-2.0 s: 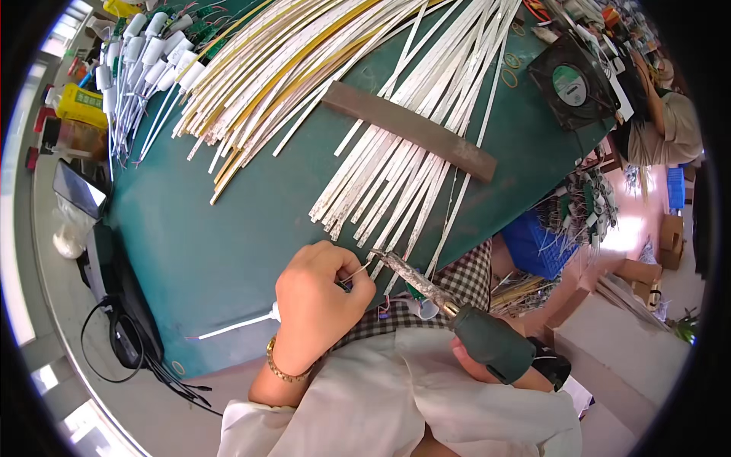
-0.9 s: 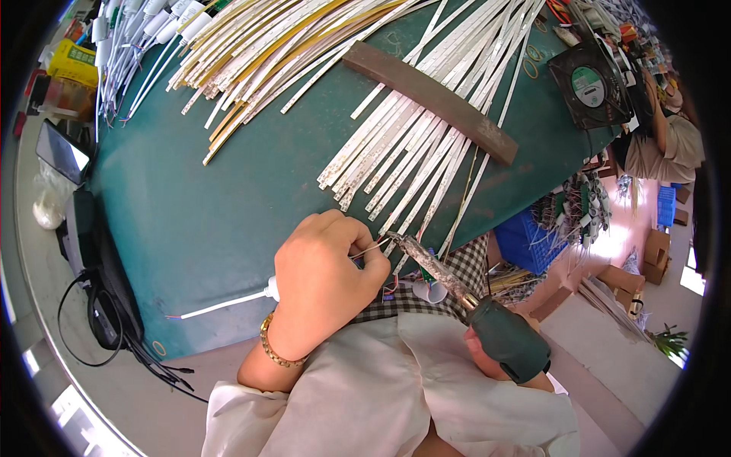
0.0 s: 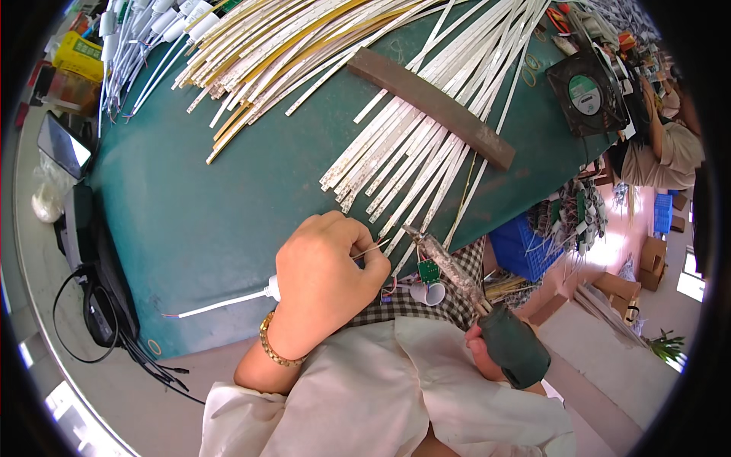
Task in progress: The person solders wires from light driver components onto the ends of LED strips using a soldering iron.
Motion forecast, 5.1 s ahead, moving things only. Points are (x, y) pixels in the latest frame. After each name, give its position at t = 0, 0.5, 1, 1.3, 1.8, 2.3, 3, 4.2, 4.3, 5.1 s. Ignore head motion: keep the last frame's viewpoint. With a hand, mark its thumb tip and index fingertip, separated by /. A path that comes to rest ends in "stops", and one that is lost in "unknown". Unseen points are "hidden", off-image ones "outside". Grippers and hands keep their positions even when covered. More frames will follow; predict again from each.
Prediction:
dark green soldering gun: (490, 319) (510, 310) (500, 309) (490, 311) (469, 314) (464, 313) (475, 314) (491, 299) (491, 298) (502, 286)
left hand: (365, 248)/(361, 253) (361, 250)/(359, 252) (365, 246)/(363, 244) (368, 245)/(367, 244) (361, 246)/(361, 244) (366, 247)/(365, 247) (359, 246)/(360, 249) (367, 246)/(361, 244) (368, 245)/(358, 244) (194, 87)/(188, 77)
right hand: (464, 341)/(472, 331) (469, 338)/(472, 332) (465, 337)/(468, 320) (456, 342)/(458, 328) (442, 347)/(449, 327) (442, 344)/(451, 325) (448, 343)/(451, 331) (460, 330)/(464, 319) (460, 329)/(465, 317) (473, 315)/(472, 307)

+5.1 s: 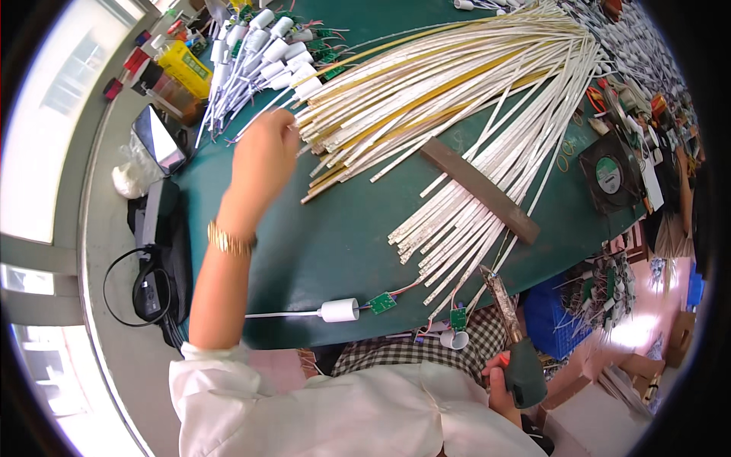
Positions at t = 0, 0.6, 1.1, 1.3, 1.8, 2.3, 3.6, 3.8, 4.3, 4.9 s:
dark green soldering gun: (520, 346) (519, 336) (507, 333) (495, 332) (483, 302) (476, 301) (486, 291) (482, 302) (481, 312) (493, 313)
light driver with white housing, cable and green board: (306, 87) (228, 219) (256, 197) (295, 256) (390, 353) (422, 357) (427, 342) (427, 342) (404, 353) (401, 351)
left hand: (295, 140)/(290, 130) (208, 211)/(194, 205) (264, 194)/(261, 195) (301, 259)/(302, 253) (422, 357)/(423, 346) (426, 362)/(425, 360) (425, 341)/(422, 343) (427, 343)/(423, 344) (426, 353)/(423, 353) (401, 312)/(405, 314)
right hand: (489, 370)/(490, 364) (495, 360)/(495, 355) (480, 356)/(483, 353) (470, 359)/(472, 354) (435, 358)/(446, 334) (432, 346)/(439, 341) (442, 344)/(452, 317) (448, 351)/(460, 320) (441, 352)/(452, 339) (455, 356)/(466, 329)

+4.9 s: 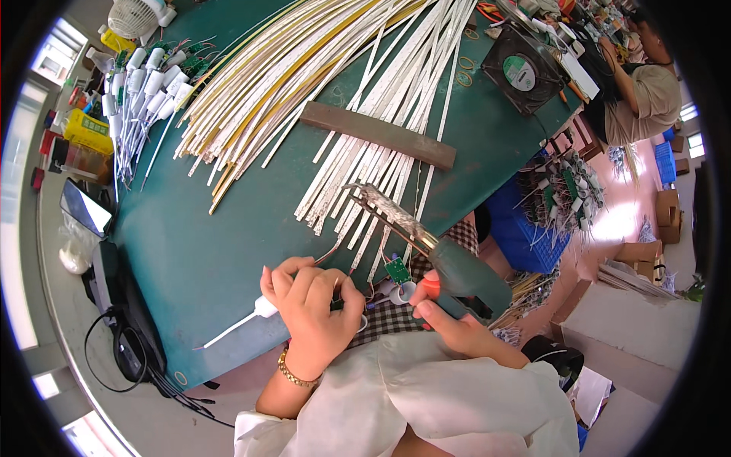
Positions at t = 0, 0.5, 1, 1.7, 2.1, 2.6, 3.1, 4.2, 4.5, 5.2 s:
dark green soldering gun: (441, 252) (452, 278) (458, 315) (448, 320) (462, 314) (459, 311) (450, 312) (443, 313) stops
right hand: (418, 310)/(418, 279) (427, 319)/(426, 311) (446, 338)/(445, 328) (446, 340)/(450, 329) (450, 341)/(453, 327) (450, 332)/(450, 323) (444, 330)/(446, 323) (437, 342)/(443, 317) stops

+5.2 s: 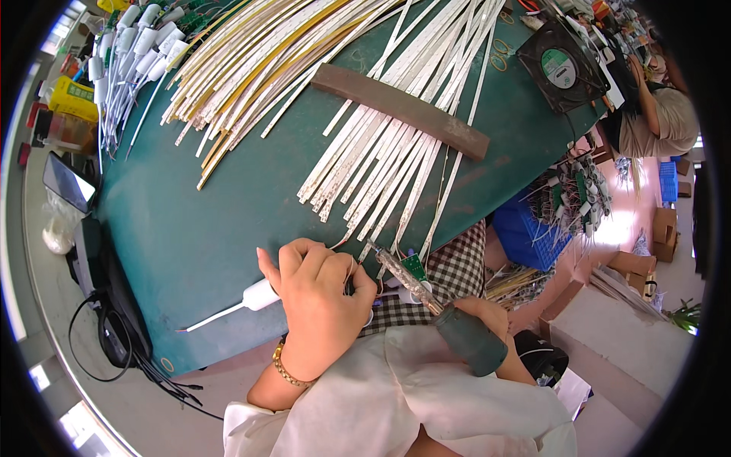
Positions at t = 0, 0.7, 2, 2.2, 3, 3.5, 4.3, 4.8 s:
dark green soldering gun: (447, 318) (448, 327) (453, 321) (453, 325) (460, 322) (497, 293) (477, 317) (459, 306)
right hand: (445, 344)/(450, 313) (438, 337)/(450, 331) (437, 336)/(448, 329) (437, 341)/(449, 330) (446, 334)/(447, 323) (472, 346)/(477, 299) (448, 345)/(451, 332) (442, 347)/(446, 321)

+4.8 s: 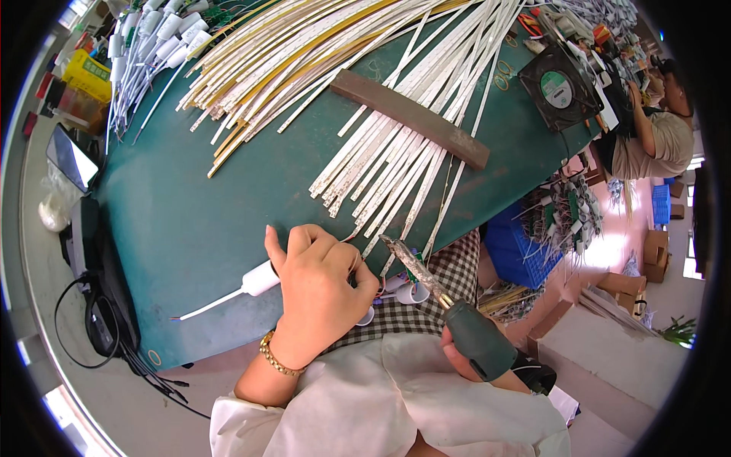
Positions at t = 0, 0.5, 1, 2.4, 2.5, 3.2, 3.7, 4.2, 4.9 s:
dark green soldering gun: (455, 312) (451, 310) (449, 311) (450, 324) (455, 325) (470, 322) (471, 313) (482, 313) (488, 306)
light driver with white housing, cable and green board: (367, 316) (363, 316) (344, 321) (350, 279) (350, 280) (354, 279) (355, 277) hidden hidden
left hand: (350, 263)/(350, 272) (353, 276)/(351, 270) (348, 265)/(349, 260) (352, 263)/(354, 264) (352, 264)/(354, 264) (351, 262)/(355, 263) (355, 260)/(355, 260) stops
right hand: (437, 352)/(442, 326) (436, 347)/(445, 322) (434, 347)/(447, 317) (431, 360)/(440, 332) (433, 361)/(442, 334) (446, 344)/(444, 332) (444, 347)/(442, 330) (454, 345)/(452, 329) (463, 339)/(457, 322)

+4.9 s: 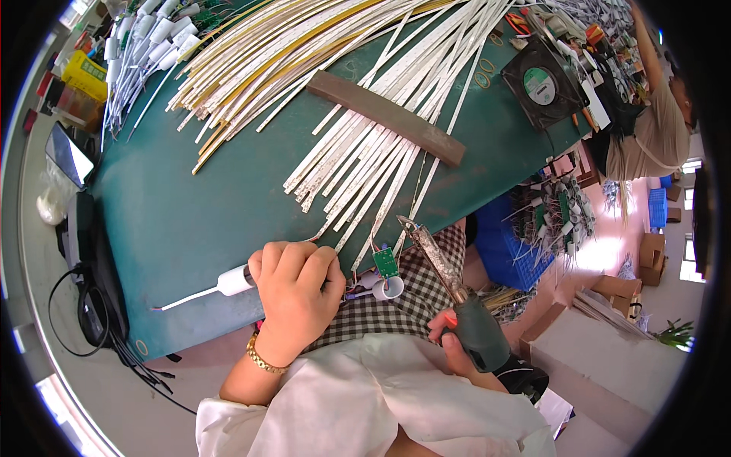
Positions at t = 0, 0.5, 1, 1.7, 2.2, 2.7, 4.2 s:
dark green soldering gun: (466, 305) (467, 303) (463, 303) (473, 298) (468, 286) (470, 278) (443, 282)
light driver with white housing, cable and green board: (235, 281) (235, 281) (235, 281) (279, 292) (279, 300) (293, 304) (291, 313)
light driver with white housing, cable and green board: hidden hidden (370, 286) hidden hidden hidden (337, 299)
light driver with white housing, cable and green board: (187, 48) (187, 48) (187, 48) (187, 48) (187, 48) (187, 48) (174, 137)
left hand: (327, 260)/(331, 253) (341, 273)/(346, 241) (361, 275)/(377, 246) (363, 285)/(375, 250) (368, 259)/(366, 224) (401, 265)/(379, 218) (183, 129)/(180, 124)
right hand: (439, 338)/(435, 321) (444, 333)/(437, 317) (437, 326)/(437, 316) (444, 322)/(442, 309) (444, 319)/(444, 298) (445, 311)/(444, 288) (419, 308)/(416, 296)

